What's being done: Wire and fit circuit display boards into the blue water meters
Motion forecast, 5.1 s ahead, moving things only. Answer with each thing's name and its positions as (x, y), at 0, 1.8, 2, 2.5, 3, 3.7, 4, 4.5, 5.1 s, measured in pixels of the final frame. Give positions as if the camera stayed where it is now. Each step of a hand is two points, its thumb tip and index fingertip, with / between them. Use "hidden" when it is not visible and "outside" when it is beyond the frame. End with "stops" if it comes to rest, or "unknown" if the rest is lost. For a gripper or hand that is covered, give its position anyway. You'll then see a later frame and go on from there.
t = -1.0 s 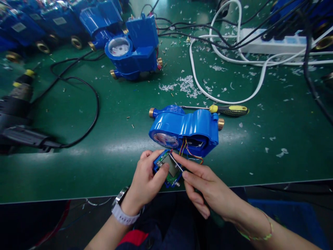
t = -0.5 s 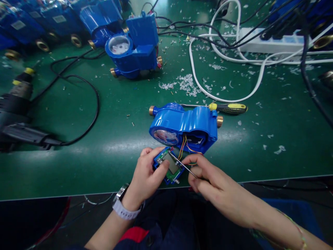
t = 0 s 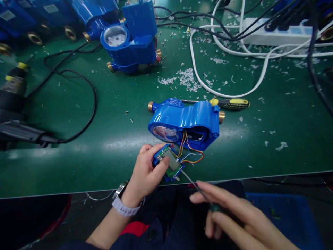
green-handled screwdriver: (205, 197) (196, 159) (211, 163) (204, 165) (201, 166) (198, 168) (196, 168) (192, 165) (191, 168)
right hand: (213, 213)/(193, 187) (210, 170)/(184, 153) (220, 173)/(194, 157) (219, 179)/(193, 163) unknown

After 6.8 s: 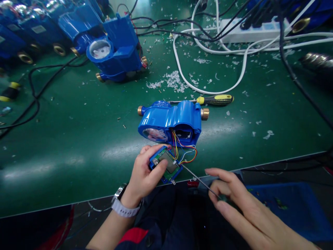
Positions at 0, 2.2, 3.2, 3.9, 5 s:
green-handled screwdriver: (211, 191) hidden (193, 160) (191, 161) (189, 163)

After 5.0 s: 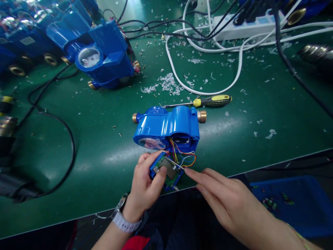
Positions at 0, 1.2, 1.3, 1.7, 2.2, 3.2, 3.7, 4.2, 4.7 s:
circuit display board in blue frame: (167, 172) (168, 169) (168, 169) (167, 169) (167, 169) (166, 172) (170, 172) (172, 164) (171, 157)
green-handled screwdriver: (189, 172) (198, 174) (197, 173) (196, 171) (192, 168) (185, 168) (179, 163) (183, 159) (188, 155)
blue water meter with open compartment: (168, 129) (168, 129) (168, 129) (168, 129) (168, 129) (168, 129) (168, 129) (171, 124) (172, 121)
left hand: (162, 166)/(166, 154) (164, 165)/(165, 154) (164, 165)/(165, 154) (164, 164)/(165, 154) (164, 164)/(164, 153) (164, 165)/(166, 154) (167, 165)/(168, 150) (168, 159)/(170, 144) (168, 152)/(171, 137)
right hand: (203, 184)/(183, 171) (215, 187)/(187, 165) (213, 186)/(187, 164) (205, 179)/(185, 165) (204, 179)/(183, 165) (204, 185)/(179, 167) (201, 184)/(178, 162) (195, 174)/(178, 160) (196, 161)/(175, 134)

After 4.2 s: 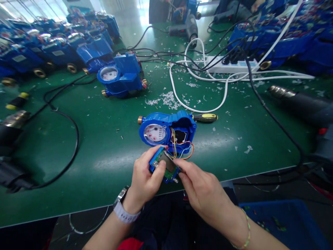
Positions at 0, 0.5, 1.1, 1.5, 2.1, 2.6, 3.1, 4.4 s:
circuit display board in blue frame: (165, 165) (164, 158) (166, 153) (165, 153) (167, 155) (165, 157) (166, 157) (156, 175)
green-handled screwdriver: (174, 161) (179, 157) (177, 157) (177, 158) (178, 157) (180, 155) hidden hidden
blue water meter with open compartment: (168, 132) (169, 129) (169, 128) (168, 127) (167, 127) (166, 128) (166, 128) (163, 139)
left hand: (162, 160)/(165, 148) (163, 153)/(166, 142) (167, 150)/(170, 138) (166, 149)/(169, 138) (167, 150)/(172, 143) (164, 148)/(172, 139) (164, 152)/(171, 142) (157, 166)/(163, 159)
right hand: (183, 174)/(170, 161) (184, 163)/(170, 139) (181, 159)/(170, 137) (181, 162)/(169, 140) (188, 161)/(171, 138) (178, 159)/(173, 139) (193, 158)/(172, 139) unknown

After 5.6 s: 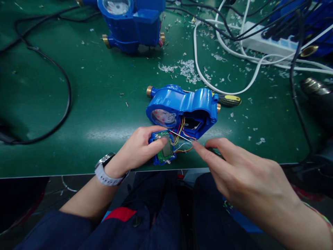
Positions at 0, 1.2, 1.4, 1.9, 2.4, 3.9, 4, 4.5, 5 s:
circuit display board in blue frame: (162, 147) (160, 152) (158, 151) (162, 147) (161, 146) (155, 151) (155, 147) (159, 131) (151, 136)
green-handled screwdriver: (201, 147) (199, 142) (203, 140) (206, 144) (200, 150) (218, 127) (229, 117) (229, 121) hidden
left hand: (168, 139)/(171, 138) (163, 145)/(169, 145) (164, 146)/(171, 148) (164, 140)/(165, 144) (164, 139)/(168, 145) (156, 141)/(173, 136) (157, 138)/(175, 129) (159, 120)/(175, 112) (156, 128)/(174, 115)
right hand: (218, 160)/(195, 144) (216, 150)/(195, 146) (214, 148)/(197, 147) (220, 150)/(195, 143) (220, 162)/(193, 146) (218, 137)/(193, 139) (235, 123)/(203, 130) (281, 137)/(214, 117) unknown

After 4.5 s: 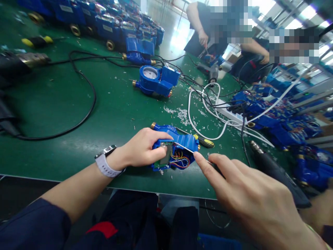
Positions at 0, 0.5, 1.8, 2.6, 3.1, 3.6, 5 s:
circuit display board in blue frame: (162, 155) (154, 158) (154, 161) (158, 163) (161, 165) (164, 167) (163, 168)
green-handled screwdriver: (203, 158) hidden (200, 152) (188, 164) (187, 165) (181, 161) (182, 160)
left hand: (165, 148)/(174, 145) (160, 153)/(172, 146) (163, 146)/(167, 145) (163, 154)/(173, 145) (164, 158)/(178, 145) (166, 165)/(182, 150) (166, 158)/(177, 145)

